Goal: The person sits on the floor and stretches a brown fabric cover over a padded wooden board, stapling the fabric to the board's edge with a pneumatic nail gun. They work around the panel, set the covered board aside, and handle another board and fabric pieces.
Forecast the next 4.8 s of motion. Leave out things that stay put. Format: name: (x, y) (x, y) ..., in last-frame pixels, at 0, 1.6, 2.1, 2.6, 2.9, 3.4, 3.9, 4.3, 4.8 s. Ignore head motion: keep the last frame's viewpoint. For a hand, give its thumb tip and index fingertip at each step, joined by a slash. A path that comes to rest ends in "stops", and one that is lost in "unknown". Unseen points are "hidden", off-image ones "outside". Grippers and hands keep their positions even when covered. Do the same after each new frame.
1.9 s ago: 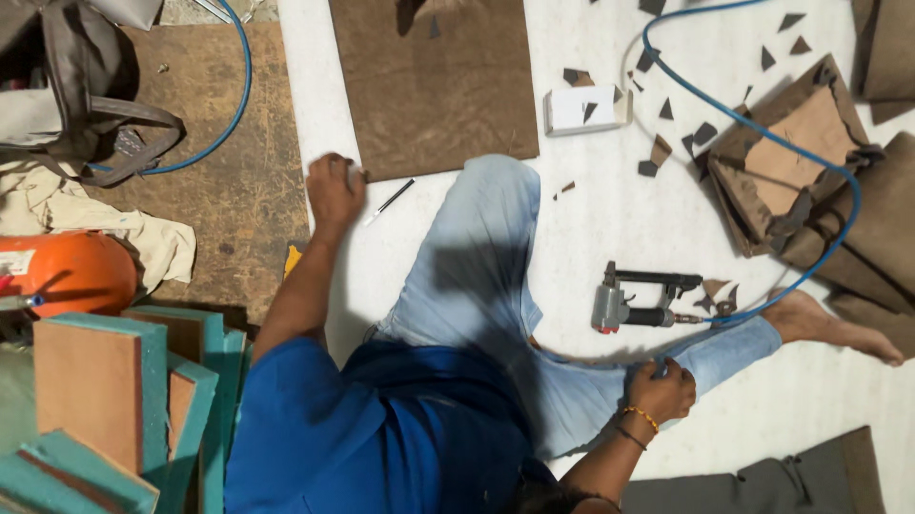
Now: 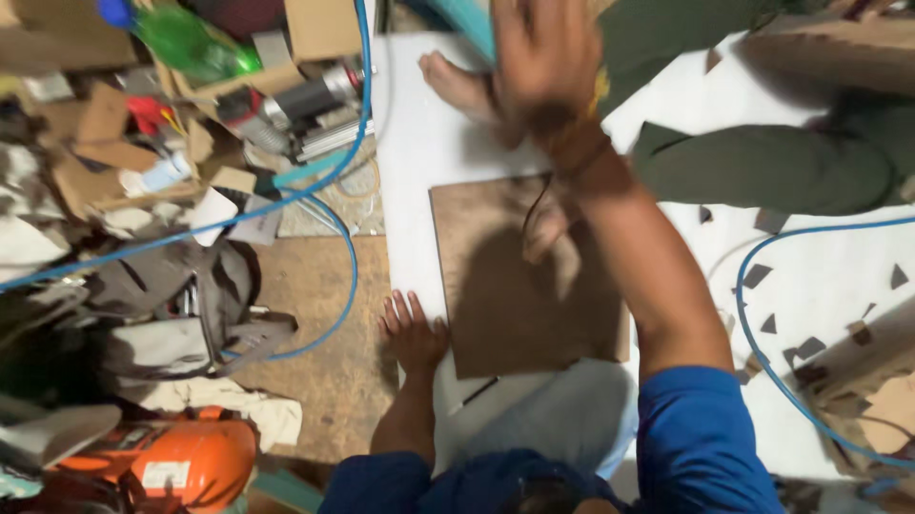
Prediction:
plywood board with teal foam padding and pencil marks: hidden hidden hidden outside (467, 9) (812, 327) outside outside outside
teal foam-padded board: (465, 20) (372, 156) stops
left hand: (440, 311)/(408, 283) (444, 314)/(412, 286) (443, 312)/(414, 285) (442, 309)/(412, 283) (442, 302)/(411, 274) (443, 299)/(407, 273) (449, 302)/(410, 272) (626, 368)/(620, 348) (607, 349)/(617, 322)

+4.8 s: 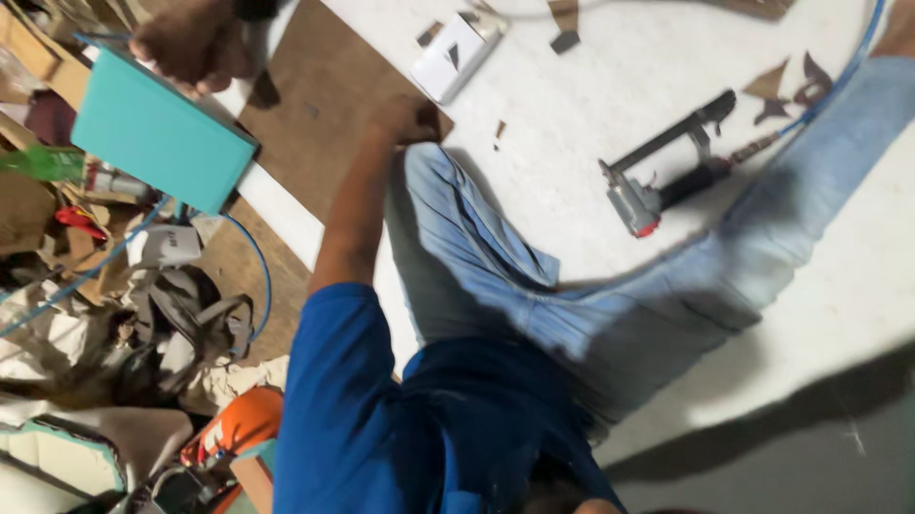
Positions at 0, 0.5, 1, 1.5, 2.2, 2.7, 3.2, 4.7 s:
plywood board with teal foam padding and pencil marks: outside (904, 252) (889, 302) (876, 297) (876, 331) (850, 328) stops
pneumatic nail gun with blue hose: (669, 164) (669, 164) (669, 164) (669, 164) (669, 164) (669, 164) (669, 164) (673, 140)
small white cardboard box: (456, 57) (456, 57) (456, 57) (456, 57) (434, 1) outside stops
left hand: (442, 136)/(437, 110) (381, 192)/(375, 186) (316, 111)/(318, 86) (374, 155)/(369, 142) (437, 26)/outside (494, 156)/(497, 120) (562, 98)/(582, 65) (351, 98)/(348, 93)
right hand: (900, 413)/(901, 422) (911, 348)/outside (850, 320)/(885, 320) (845, 342)/(847, 339) (802, 373)/(821, 371) (808, 344)/(823, 346) (730, 249)/(748, 247) (675, 169)/(676, 159)

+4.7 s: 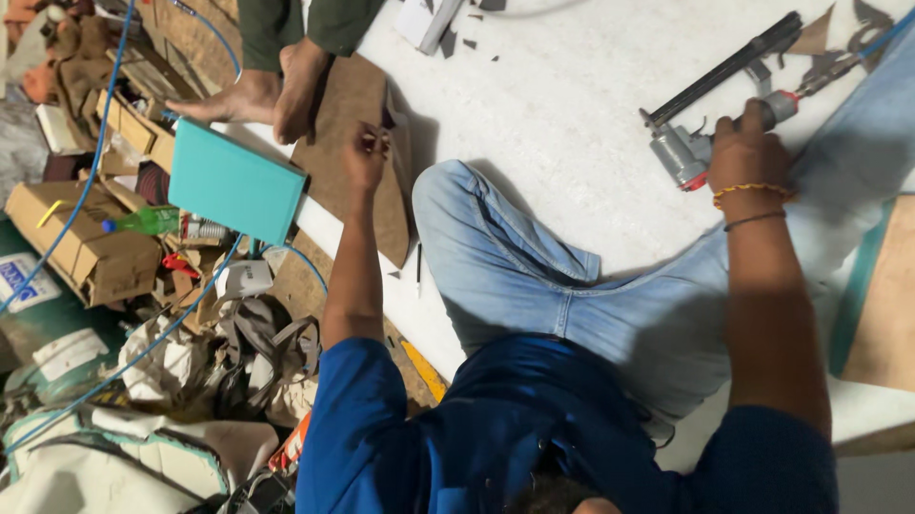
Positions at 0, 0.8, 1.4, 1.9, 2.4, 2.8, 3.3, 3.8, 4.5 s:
brown fabric piece with grey backing: (357, 150) (355, 151) (323, 165) (175, 235) (321, 317) (529, 117) (583, 124) (595, 133) (578, 119)
second brown fabric piece with grey backing: hidden (400, 173) (364, 227) (372, 170) stops
pneumatic nail gun with blue hose: (718, 111) (718, 126) (718, 126) (718, 126) (718, 126) (718, 126) (728, 113) outside outside
left hand: (385, 125)/(381, 121) (340, 177)/(330, 168) (279, 199)/(264, 192) (88, 298)/(72, 282) (180, 282)/(170, 260) outside (566, 182)/(553, 138) (529, 135)/(511, 111) (651, 199)/(644, 180)
right hand: (726, 141)/(726, 131) (424, 207)/(414, 189) (373, 232)/(346, 203) (409, 233)/(391, 227) (449, 253)/(415, 212) (594, 178)/(608, 161) (734, 136)/(730, 135) outside outside

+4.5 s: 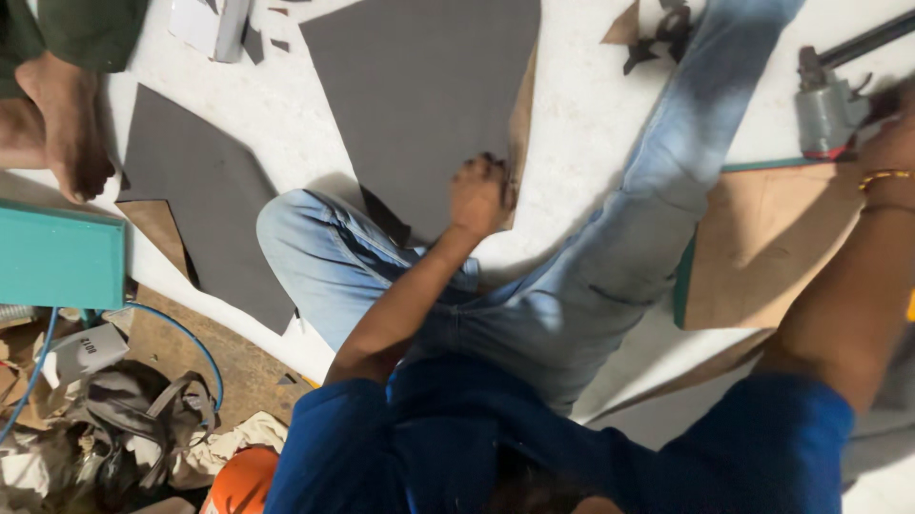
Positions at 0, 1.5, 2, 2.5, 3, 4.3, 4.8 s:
plywood board with teal foam padding and pencil marks: (765, 243) (861, 249) (536, 200) (120, 150) (256, 123) (404, 132) (397, 139)
brown fabric piece with grey backing: (426, 107) (416, 150) (355, 162) (416, 135) (440, 113) (420, 138) (420, 138)
pneumatic nail gun with blue hose: (844, 97) (837, 115) stops
left hand: (512, 186)/(503, 166) (456, 178)/(446, 133) (453, 168)/(427, 99) (128, 232)/(102, 196) (231, 197)/(219, 172) (363, 103)/(366, 99) (349, 97)/(326, 86)
right hand: (866, 123)/(887, 88) outside (890, 40)/outside (386, 93)/(378, 44) (438, 46)/(455, 13) (461, 103)/(478, 71) (517, 85)/(547, 89)

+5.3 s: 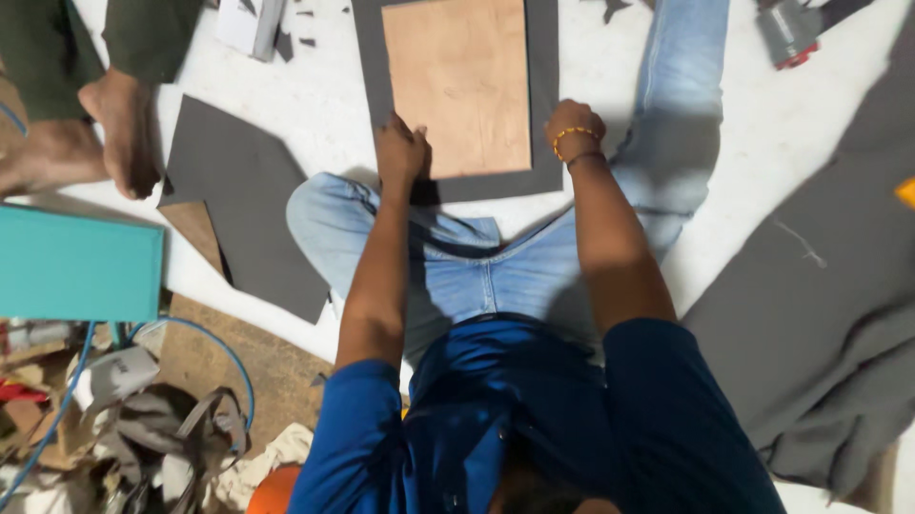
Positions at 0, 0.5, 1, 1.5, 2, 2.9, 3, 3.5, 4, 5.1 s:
plywood board with teal foam padding and pencil marks: (457, 86) (457, 86) (454, 73) (461, 86) (469, 131) (476, 127) (476, 120) (474, 121) (472, 130) (480, 93)
brown fabric piece with grey backing: (457, 93) (478, 97) (484, 91) (478, 122) (482, 138) (479, 128) (478, 126) (484, 139) (483, 143) (474, 119)
left hand: (430, 113)/(391, 95) (358, 101)/(362, 98) (436, 112)/(421, 109) (430, 116)/(411, 96) (489, 200)/(485, 195) (484, 187)/(484, 179) (486, 191)/(487, 177) (488, 209)/(488, 194) (474, 203)/(484, 192) (485, 187)/(496, 181)
right hand: (541, 119)/(556, 117) (538, 78)/(552, 94) (532, 92)/(542, 86) (535, 99)/(565, 95) (489, 168)/(473, 140) (493, 181)/(493, 177) (493, 181)/(491, 174) (500, 205)/(500, 199) (505, 199)/(508, 195) (498, 186)/(512, 152)

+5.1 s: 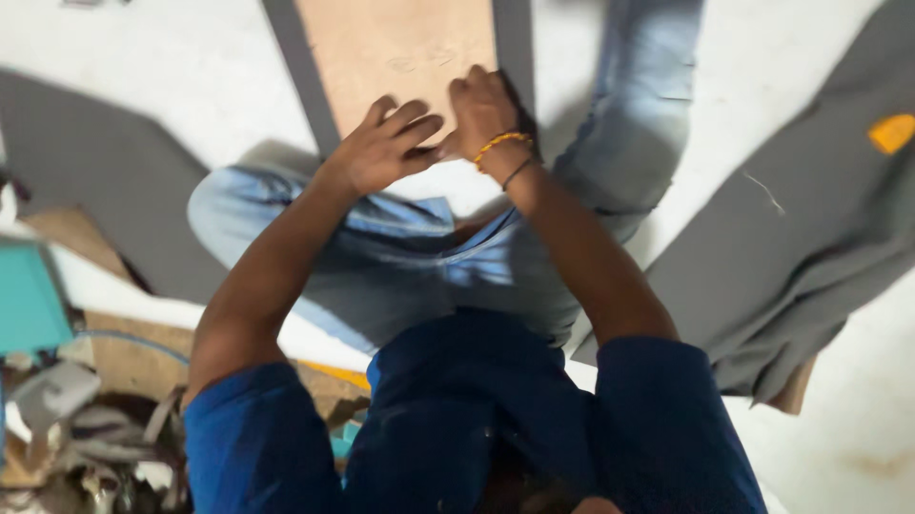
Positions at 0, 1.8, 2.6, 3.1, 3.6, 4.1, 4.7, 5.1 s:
plywood board with teal foam padding and pencil marks: (405, 60) (458, 89) (442, 57) (448, 56) (444, 60) (399, 41) stops
brown fabric piece with grey backing: (405, 69) (456, 103) (370, 137) (371, 137) (429, 76) (392, 9) (398, 22) (394, 19)
pneumatic nail gun with blue hose: hidden (753, 56) (490, 116) (473, 120) (577, 17) (441, 125) (427, 123) (427, 123)
left hand: (428, 157)/(440, 150) (439, 173)/(441, 166) (445, 166)/(449, 159) (444, 163)/(451, 153) (438, 149)/(443, 148) outside outside outside
right hand: (444, 145)/(457, 103) (707, 98)/(638, 75) (445, 170)/(440, 161) (433, 161)/(435, 158) (558, 78)/(542, 66) (444, 151)/(434, 139) outside outside

